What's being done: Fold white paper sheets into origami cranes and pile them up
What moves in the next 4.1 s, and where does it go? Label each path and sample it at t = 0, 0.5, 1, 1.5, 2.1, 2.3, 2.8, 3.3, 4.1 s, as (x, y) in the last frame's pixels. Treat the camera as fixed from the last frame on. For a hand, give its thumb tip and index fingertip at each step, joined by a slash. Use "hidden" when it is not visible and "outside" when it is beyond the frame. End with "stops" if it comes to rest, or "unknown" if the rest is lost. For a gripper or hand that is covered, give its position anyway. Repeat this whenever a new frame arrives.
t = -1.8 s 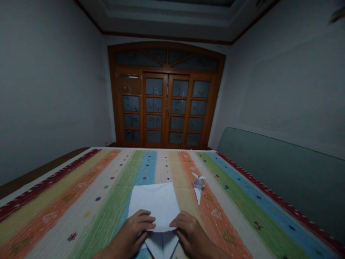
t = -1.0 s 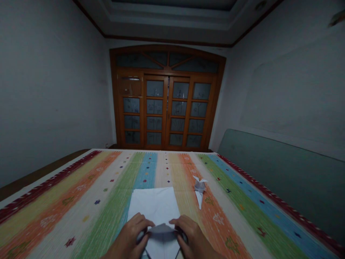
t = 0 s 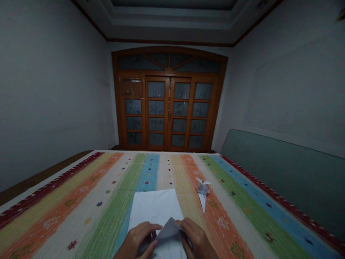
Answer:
partly folded white origami paper: (169, 240) (171, 241) (167, 244) (164, 245) (163, 244) (161, 247) (160, 248) (160, 253) outside
left hand: (155, 242)/(162, 232) (155, 252)/(164, 231) (157, 253)/(162, 228) (156, 246)/(160, 218) (158, 243)/(160, 215) (154, 243)/(160, 215) (153, 242)/(158, 223) (152, 244)/(159, 226) (149, 255)/(155, 255)
right hand: (183, 235)/(172, 229) (183, 235)/(173, 230) (180, 239)/(169, 225) (176, 244)/(169, 225) (177, 243)/(171, 218) (177, 249)/(169, 217) (173, 250)/(166, 243) (169, 249)/(168, 246) (174, 251)/(167, 254)

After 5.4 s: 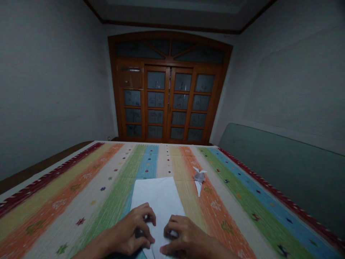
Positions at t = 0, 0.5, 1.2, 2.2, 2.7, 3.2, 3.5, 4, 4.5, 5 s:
partly folded white origami paper: (159, 241) (157, 244) (156, 251) (155, 238) (163, 225) (159, 213) (154, 222) (163, 226) (162, 227) (162, 218)
left hand: (153, 247)/(155, 249) outside/(156, 256) (158, 250)/(157, 246) (146, 222)/(159, 225) (155, 218)/(158, 217) (151, 203)/(152, 197) (151, 203)/(155, 200) (155, 220)/(161, 214) (148, 220)/(162, 211) (152, 205)/(152, 207)
right hand: (167, 255)/(161, 256) outside outside (158, 254)/(162, 256) (180, 223)/(174, 227) (172, 224)/(170, 200) (172, 226)/(166, 215) (178, 233)/(168, 222) (178, 229)/(165, 214) (170, 206)/(169, 205)

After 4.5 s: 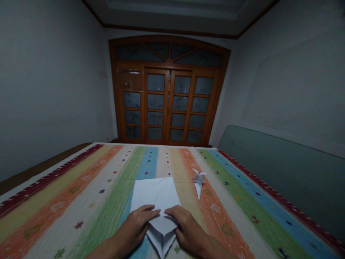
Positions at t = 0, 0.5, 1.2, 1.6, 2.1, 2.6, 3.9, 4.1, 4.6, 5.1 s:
partly folded white origami paper: (162, 229) (161, 220) (165, 222) (163, 222) (164, 225) (164, 225) (165, 228) (165, 229) (166, 235) (164, 233)
left hand: (147, 222)/(161, 213) (152, 208)/(151, 209) (152, 211)/(151, 220) (153, 218)/(155, 215) (155, 224)/(160, 211) (155, 227)/(159, 200) (158, 224)/(155, 226) (159, 223)/(156, 225) (154, 224)/(157, 227) (156, 230)/(159, 231)
right hand: (178, 231)/(164, 216) (169, 208)/(168, 207) (173, 213)/(172, 208) (172, 218)/(170, 206) (171, 225)/(167, 207) (171, 226)/(166, 202) (171, 225)/(165, 214) (170, 223)/(167, 223) (174, 228)/(165, 227) (177, 231)/(170, 232)

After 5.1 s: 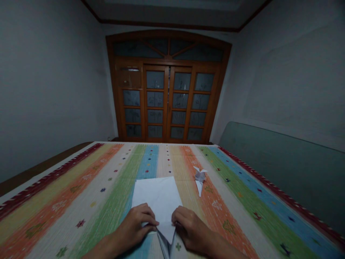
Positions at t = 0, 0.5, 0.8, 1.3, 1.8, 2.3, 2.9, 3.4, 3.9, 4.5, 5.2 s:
partly folded white origami paper: (165, 231) (165, 234) (165, 236) (164, 238) (163, 238) (163, 236) (162, 226) (163, 223) (162, 225) (162, 218) (162, 216)
left hand: (157, 229)/(160, 229) (153, 233)/(158, 236) (154, 237)/(162, 239) (152, 236)/(163, 237) (155, 234)/(161, 233) (158, 231)/(162, 230) (155, 232)/(160, 229) (155, 224)/(158, 227) (153, 228)/(159, 227) (153, 228)/(162, 228) (152, 218)/(162, 197)
right hand: (178, 229)/(172, 230) (179, 237)/(172, 240) (177, 245)/(164, 244) (168, 258)/(161, 256) outside outside (180, 241)/(167, 233) (172, 228)/(168, 228) (174, 228)/(167, 225) (177, 210)/(175, 206) (171, 220)/(166, 207)

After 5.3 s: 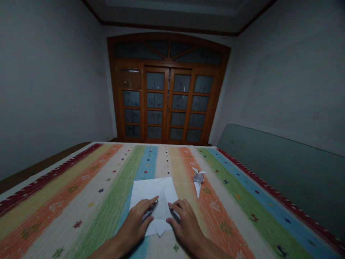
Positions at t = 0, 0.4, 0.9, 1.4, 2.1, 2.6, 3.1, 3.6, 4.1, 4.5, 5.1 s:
partly folded white origami paper: (161, 216) (162, 217) (162, 224) (161, 221) (163, 216) (163, 226) (160, 225) (161, 227) (161, 223) (161, 224) (164, 227)
left hand: (149, 218)/(159, 199) (149, 220)/(158, 211) (152, 224)/(157, 216) (152, 221)/(156, 205) (154, 215)/(154, 204) (147, 216)/(153, 219) (145, 217)/(156, 218) (152, 225)/(158, 222) (150, 216)/(158, 208) (148, 221)/(159, 221) (156, 233)/(161, 226)
right hand: (171, 220)/(165, 207) (174, 220)/(165, 219) (170, 222)/(167, 209) (172, 221)/(168, 209) (170, 212)/(170, 201) (177, 217)/(171, 219) (174, 225)/(164, 220) (171, 226)/(164, 219) (172, 219)/(165, 207) (171, 222)/(164, 220) (169, 232)/(162, 218)

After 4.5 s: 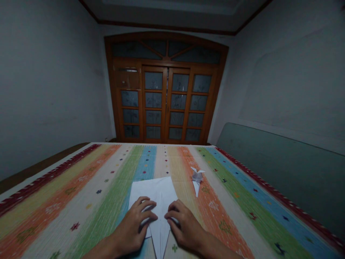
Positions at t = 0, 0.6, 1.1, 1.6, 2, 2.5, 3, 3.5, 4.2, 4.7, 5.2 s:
partly folded white origami paper: (160, 224) (162, 227) (161, 222) (161, 216) (161, 215) (160, 217) (158, 218) (155, 218) (155, 222) (158, 221) (158, 221)
left hand: (147, 221)/(158, 221) (154, 233)/(160, 226) (156, 232)/(158, 226) (150, 219)/(156, 220) (151, 217)/(156, 220) (150, 215)/(155, 219) (145, 223)/(153, 221) (143, 223)/(143, 231) (151, 213)/(155, 211) (152, 215)/(157, 212) (151, 217)/(159, 218)
right hand: (170, 222)/(163, 220) (168, 232)/(161, 219) (169, 239)/(160, 222) (178, 223)/(166, 220) (167, 224)/(165, 223) (169, 217)/(166, 214) (169, 220)/(164, 219) (167, 221)/(161, 221) (165, 223)/(163, 226) (167, 221)/(164, 219) (169, 218)/(161, 207)

